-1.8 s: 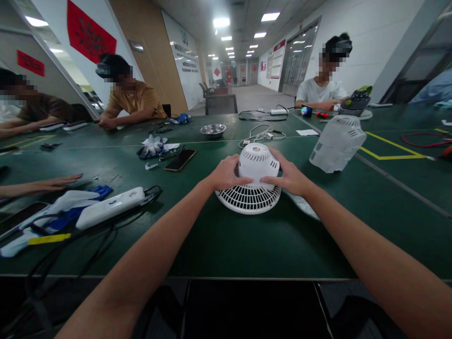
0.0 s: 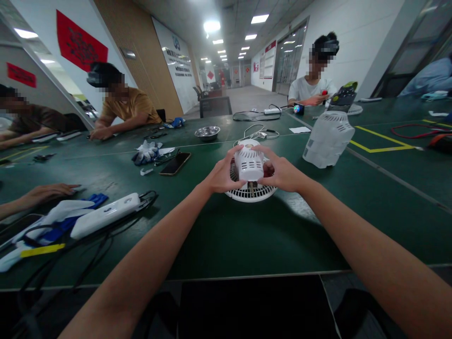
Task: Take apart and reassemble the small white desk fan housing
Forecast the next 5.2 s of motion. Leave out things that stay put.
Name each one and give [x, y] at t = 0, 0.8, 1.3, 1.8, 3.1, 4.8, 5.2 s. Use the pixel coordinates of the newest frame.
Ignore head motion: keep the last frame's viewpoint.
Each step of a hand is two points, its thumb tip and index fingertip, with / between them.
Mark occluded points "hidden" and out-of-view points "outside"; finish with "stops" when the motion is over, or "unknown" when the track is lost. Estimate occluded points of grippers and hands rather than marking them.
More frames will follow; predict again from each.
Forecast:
white round fan grille with motor: [250, 185] [249, 175] [248, 175] [248, 176] [273, 179] [270, 165] [268, 165]
small white vented motor cover: [249, 162] [255, 156] [255, 155] [256, 155] [291, 157] [275, 154] [286, 146]
left hand: [245, 182]/[241, 145] [227, 160]/[226, 155] [225, 158]/[224, 171] [225, 159]/[226, 170] [245, 173]/[249, 160] [248, 161]/[249, 166] [246, 162]/[247, 168]
right hand: [260, 181]/[253, 149] [277, 159]/[271, 137] [259, 174]/[266, 143] [258, 173]/[266, 143] [288, 172]/[306, 148] [286, 152]/[276, 162] [288, 153]/[291, 146]

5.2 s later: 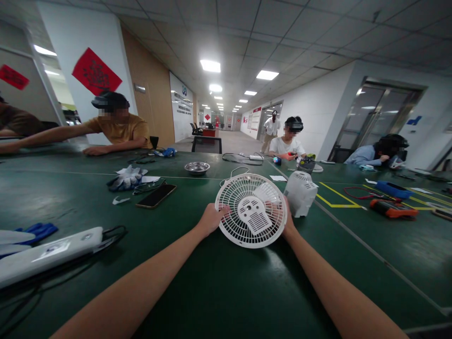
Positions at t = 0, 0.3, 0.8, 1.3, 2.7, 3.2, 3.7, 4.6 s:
white round fan grille with motor: [251, 210] [249, 210] [242, 208] stops
small white vented motor cover: [267, 196] [274, 198] [279, 204] stops
large white plastic fan housing: [300, 193] [300, 193] [301, 193] [297, 190] [303, 177] [284, 182] [298, 192] [302, 193]
left hand: [231, 205]/[232, 211] [231, 206]/[230, 212] [224, 205]/[222, 214] stops
right hand: [268, 202]/[270, 196] [271, 208]/[283, 194] [296, 201]/[318, 194] [290, 203]/[306, 199] [292, 189]/[307, 189] [280, 195]/[293, 192] [297, 194]/[318, 188] [300, 191]/[321, 182]

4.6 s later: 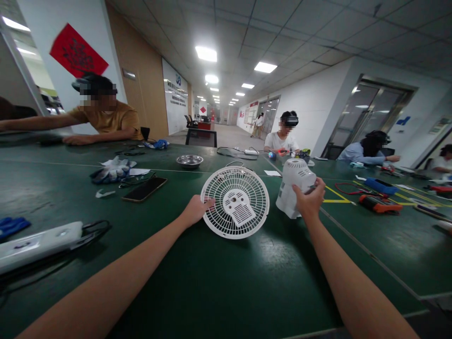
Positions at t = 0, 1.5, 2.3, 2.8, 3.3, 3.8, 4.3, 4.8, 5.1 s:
white round fan grille with motor: [235, 202] [231, 199] [238, 203] [235, 204] [234, 202] [221, 222] stops
small white vented motor cover: [272, 199] [272, 199] [272, 199] [272, 199] [272, 199] [272, 199] [250, 190] [253, 190] [247, 185]
left hand: [218, 199]/[216, 207] [212, 197]/[210, 205] [212, 194]/[211, 202] [214, 196]/[213, 199] [195, 181]/[200, 195] [208, 192]/[208, 201] [208, 193]/[204, 206] stops
right hand: [294, 186]/[315, 177] [257, 193]/[252, 195] unknown

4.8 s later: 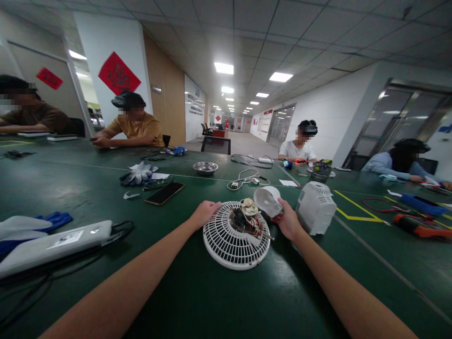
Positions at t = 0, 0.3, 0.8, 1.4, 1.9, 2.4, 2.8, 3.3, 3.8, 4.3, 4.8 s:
small white vented motor cover: [268, 201] [264, 196] [249, 212] [249, 214] [250, 213] [251, 208] [250, 208] [251, 208] [251, 208] [250, 212] [247, 213]
left hand: [223, 202]/[218, 214] [223, 202]/[218, 214] [222, 202]/[219, 214] [222, 202]/[218, 213] [220, 203]/[222, 205] [221, 203]/[224, 204] [221, 203]/[224, 204] [220, 204]/[224, 204] [220, 203]/[224, 204] [239, 224]/[239, 205] [239, 230]/[238, 208]
right hand: [279, 198]/[275, 201] [277, 197]/[272, 195] [253, 227]/[258, 194] [254, 228]/[256, 196] [252, 228]/[261, 192] [253, 224]/[258, 200] [253, 224]/[258, 199] [253, 224]/[258, 200] [253, 224]/[258, 199] [252, 227]/[257, 201] [250, 229]/[254, 202]

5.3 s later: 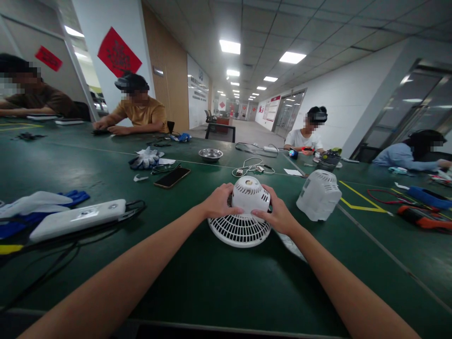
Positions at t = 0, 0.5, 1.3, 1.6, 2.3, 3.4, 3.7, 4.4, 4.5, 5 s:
white round fan grille with motor: [239, 221] [240, 221] [245, 218] [246, 217] [246, 216] [247, 212] [247, 208] [246, 210] [245, 208] [247, 194]
small white vented motor cover: [251, 197] [251, 197] [251, 198] [251, 198] [253, 198] [255, 196] [256, 191] [258, 194] [261, 191] [261, 195]
left hand: [244, 212]/[243, 191] [243, 212]/[244, 192] [248, 221]/[245, 176] [248, 220]/[247, 177] [246, 218]/[249, 179] [247, 208]/[248, 180] [231, 188]/[232, 177] [230, 187]/[233, 184] [222, 180]/[230, 181] [233, 188]/[233, 188]
right hand: [254, 211]/[258, 186] [261, 203]/[259, 187] [258, 215]/[262, 182] [258, 215]/[262, 182] [258, 214]/[263, 183] [262, 202]/[266, 179] [273, 192]/[270, 181] [257, 211]/[268, 182] [259, 206]/[271, 181] [262, 196]/[250, 197]

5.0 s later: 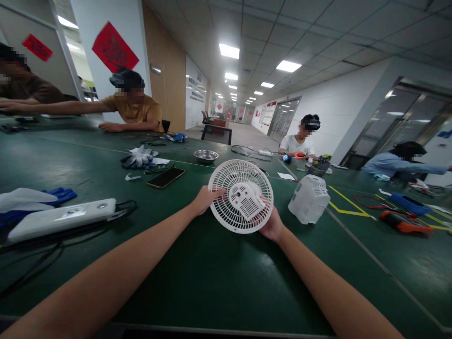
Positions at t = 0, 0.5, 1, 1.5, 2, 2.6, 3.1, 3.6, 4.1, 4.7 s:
white round fan grille with motor: [241, 196] [244, 198] [241, 196] [230, 192] stops
small white vented motor cover: [254, 197] [267, 197] [277, 197] [274, 199] [274, 199] [274, 199] hidden hidden hidden hidden
large white plastic fan housing: [309, 199] [309, 199] [309, 199] [307, 196] [302, 191] [303, 174] [289, 184] [298, 187] stops
left hand: [227, 189]/[227, 190] [228, 191]/[227, 192] [227, 192]/[225, 193] [219, 188]/[217, 189] stops

